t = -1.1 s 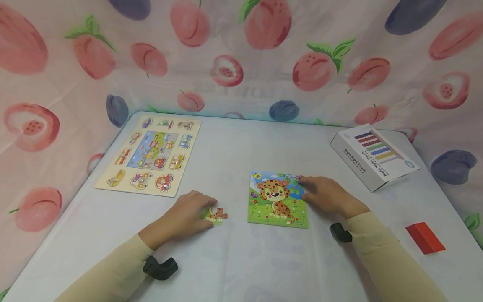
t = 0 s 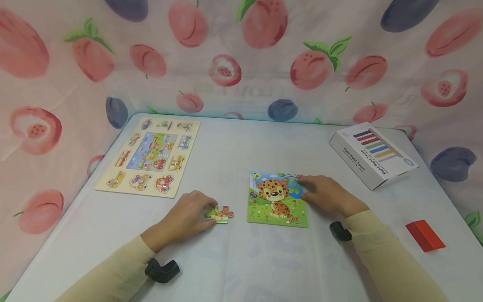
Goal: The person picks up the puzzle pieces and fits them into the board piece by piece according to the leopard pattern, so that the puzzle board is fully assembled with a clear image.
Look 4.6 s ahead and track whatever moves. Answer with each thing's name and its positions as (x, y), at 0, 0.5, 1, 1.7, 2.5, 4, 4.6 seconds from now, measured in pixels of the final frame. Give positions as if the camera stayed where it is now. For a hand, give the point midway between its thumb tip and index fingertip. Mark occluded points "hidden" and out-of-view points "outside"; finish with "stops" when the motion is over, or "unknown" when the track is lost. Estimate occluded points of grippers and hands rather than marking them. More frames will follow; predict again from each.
green and orange leopard puzzle piece: (220, 214) (244, 217) (262, 213) (272, 211) (277, 211) stops
left hand: (218, 214) (241, 215) (258, 211) (269, 211) (275, 210) (252, 205) (215, 205)

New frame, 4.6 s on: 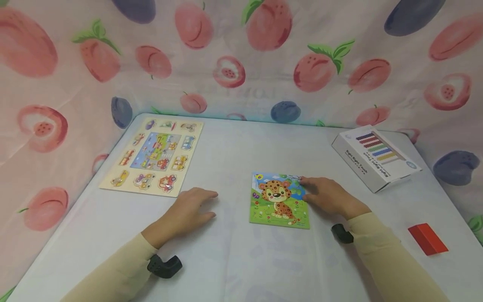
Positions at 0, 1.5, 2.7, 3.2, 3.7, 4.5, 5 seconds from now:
green grass corner puzzle piece: hidden (190, 209) (196, 207) (213, 206) (235, 207) (257, 209) (261, 208)
left hand: (218, 205) (197, 209) (203, 207) (219, 205) (240, 207) (261, 208) (265, 209)

